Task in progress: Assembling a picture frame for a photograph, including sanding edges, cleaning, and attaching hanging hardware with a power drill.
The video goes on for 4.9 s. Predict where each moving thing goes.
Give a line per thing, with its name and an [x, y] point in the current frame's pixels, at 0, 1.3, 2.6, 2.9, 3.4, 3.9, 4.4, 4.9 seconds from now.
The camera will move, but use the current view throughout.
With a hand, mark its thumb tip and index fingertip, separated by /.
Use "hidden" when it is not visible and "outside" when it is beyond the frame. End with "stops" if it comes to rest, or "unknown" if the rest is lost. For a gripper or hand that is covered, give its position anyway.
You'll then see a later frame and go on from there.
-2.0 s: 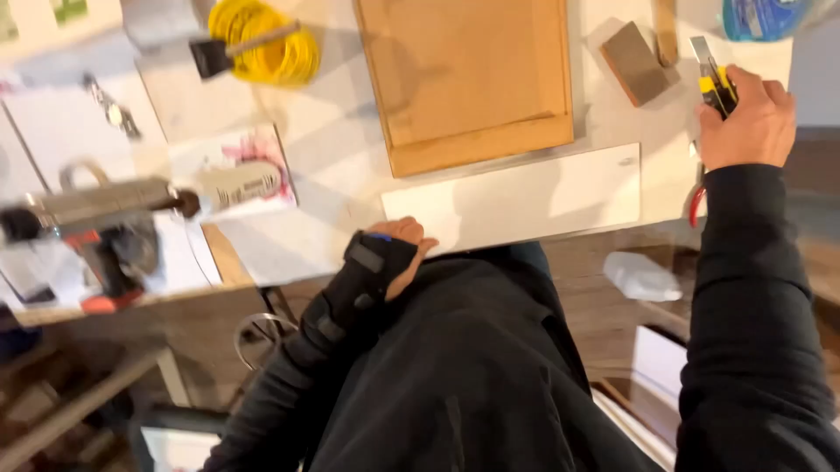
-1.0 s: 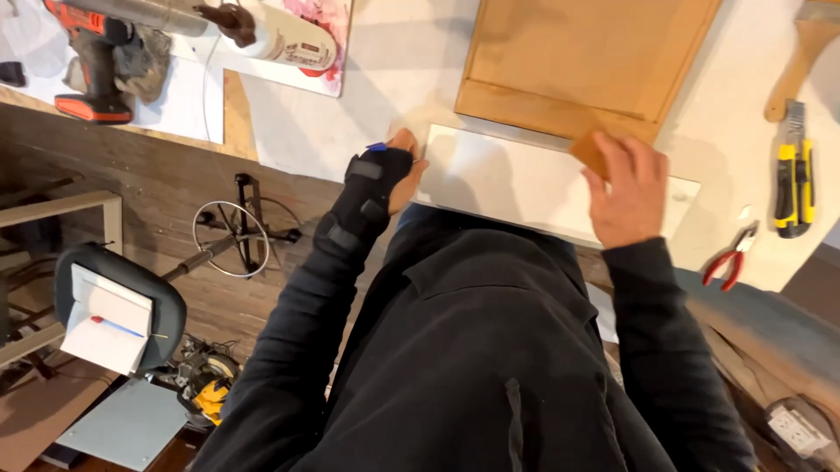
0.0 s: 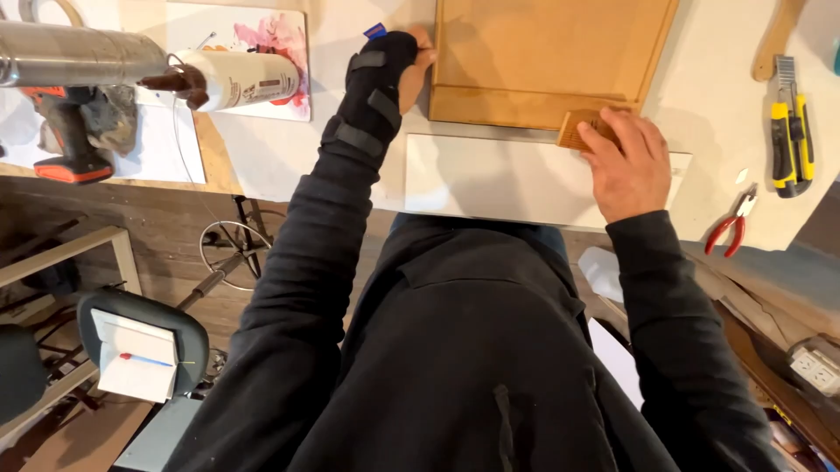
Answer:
wooden sanding block: [591, 131] [563, 135] [473, 136] [535, 128] [542, 120] [546, 106] [546, 90] [560, 96]
left hand: [434, 52]/[420, 52] [431, 53]/[420, 52] [425, 55]/[415, 54] [427, 56]/[418, 52] [486, 123]/[500, 90] [516, 89]/[521, 80] [495, 105]/[521, 89] [523, 109]/[535, 76]
right hand: [584, 156]/[583, 127] [561, 164]/[554, 131] [475, 160]/[457, 128] [543, 151]/[532, 122] [559, 136]/[555, 113] [581, 110]/[573, 92] [577, 126]/[577, 106] [586, 130]/[585, 112]

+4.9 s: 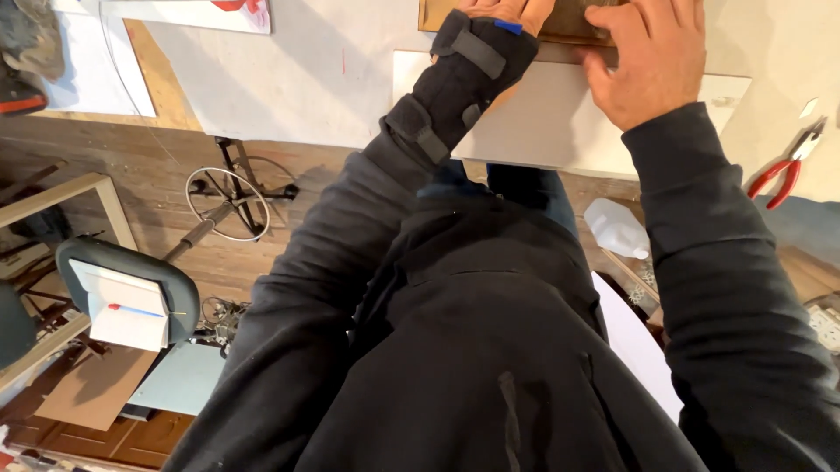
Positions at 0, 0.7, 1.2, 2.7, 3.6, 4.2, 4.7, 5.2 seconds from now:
wooden sanding block: [575, 21] [573, 23] [576, 16] [478, 29] [527, 18] [630, 26] [632, 24] [608, 22]
left hand: [530, 38]/outside [480, 84]/[493, 58] [449, 110]/[460, 91] [438, 38]/[442, 15] [480, 25]/[495, 9] [558, 51]/[575, 35] [584, 42]/[603, 22] [548, 59]/[545, 20]
right hand: [604, 60]/[606, 35] [612, 53]/[611, 38] [618, 46]/[616, 34] [516, 59]/[517, 32] [662, 91]/[710, 35] [675, 57]/[671, 43] [668, 53]/[661, 38] [630, 59]/[643, 30]

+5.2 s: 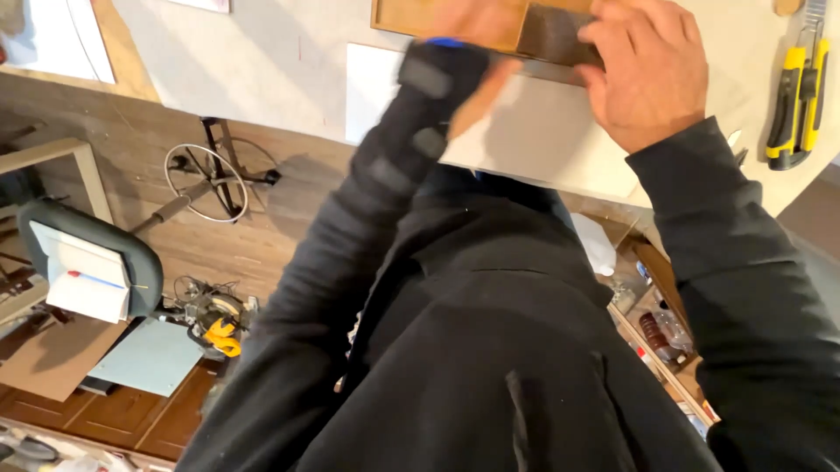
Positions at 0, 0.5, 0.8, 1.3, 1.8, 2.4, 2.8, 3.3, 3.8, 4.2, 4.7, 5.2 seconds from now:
wooden sanding block: [562, 35] [640, 62] [626, 76] [478, 115] [429, 113] [460, 99] [568, 95] [721, 80] stops
gray cloth: hidden hidden hidden hidden hidden hidden hidden hidden hidden [479, 197] [402, 193] [467, 189]
left hand: [506, 65]/[503, 25] outside outside/[371, 3] [381, 9]/[373, 11] [378, 19]/[369, 18] [380, 24]/[370, 22] [376, 16]/[370, 19] [390, 27]/[387, 29] [378, 14]/[384, 11] [462, 175]/[490, 102] [364, 193]/[375, 163] [386, 184]/[408, 170]
right hand: [584, 76]/[595, 49] [629, 84]/[657, 55] [601, 117]/[644, 62] [470, 145]/[506, 94] [424, 142]/[452, 89] [436, 118]/[479, 70] [544, 121]/[587, 85] outside unknown

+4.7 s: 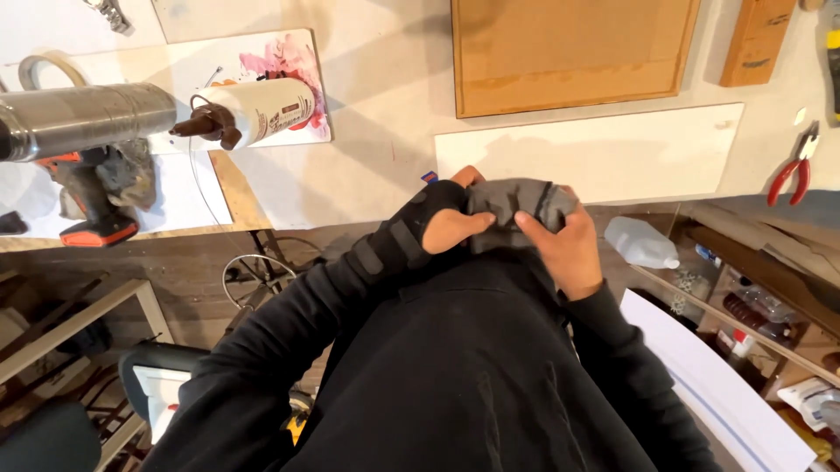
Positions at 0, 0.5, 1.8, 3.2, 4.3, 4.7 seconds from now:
gray cloth: [517, 212] [565, 192] [653, 74] [573, 19] [512, 75] [489, 85]
left hand: [495, 220]/[489, 194] [502, 208]/[517, 191] [460, 16]/[449, 23] [473, 108]/[461, 112] [478, 53]/[467, 54] [485, 20]/[478, 18]
right hand: [523, 218]/[528, 192] [558, 201]/[577, 177] [637, 96]/[655, 69] [579, 40]/outside [523, 85]/[519, 55] [521, 85]/[507, 71]

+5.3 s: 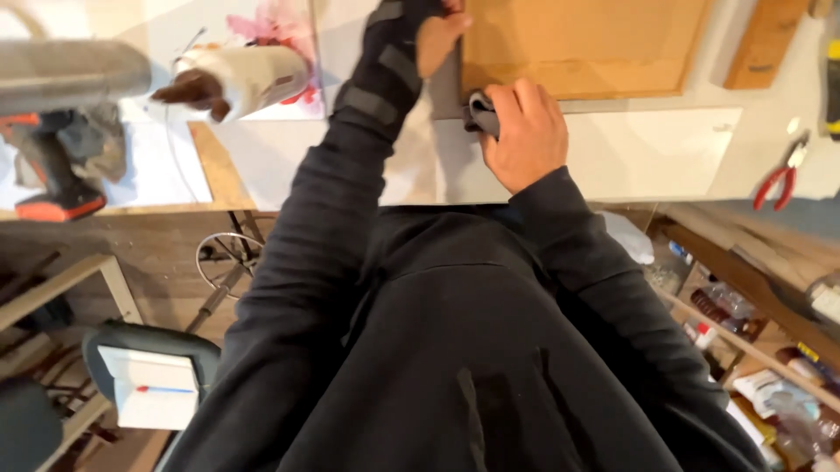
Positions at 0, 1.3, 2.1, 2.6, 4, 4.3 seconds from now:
gray cloth: [482, 114] hidden hidden hidden hidden outside
left hand: [468, 16]/[454, 19] [563, 122]/[591, 86] [565, 124]/[597, 91] [574, 123]/[599, 92] [629, 117]/[652, 85] [625, 121]/[645, 89]

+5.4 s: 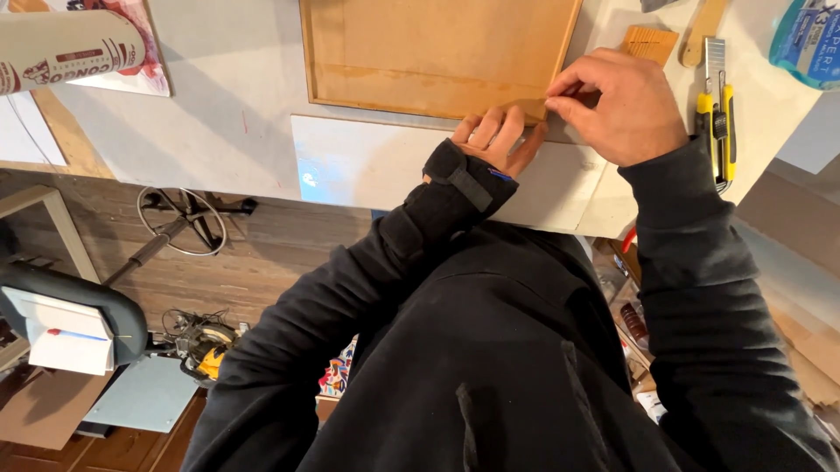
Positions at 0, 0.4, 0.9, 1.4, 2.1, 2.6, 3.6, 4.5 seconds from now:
wooden sanding block: [648, 45] [648, 45] [648, 45] [648, 45] [648, 45] [555, 122] [650, 156] [582, 130]
left hand: [515, 149]/[540, 120] [514, 147]/[540, 121] [513, 149]/[538, 120] [515, 158]/[543, 129] [506, 173]/[526, 153] [473, 181]/[494, 148] [455, 159]/[486, 104] [446, 193]/[468, 142]
right hand: [551, 104]/[557, 89] [550, 101]/[558, 87] [554, 80]/[576, 53] [595, 69]/[614, 68] [595, 119]/[630, 110] [545, 136]/[578, 90] [622, 170]/[689, 140] [621, 107]/[617, 107]

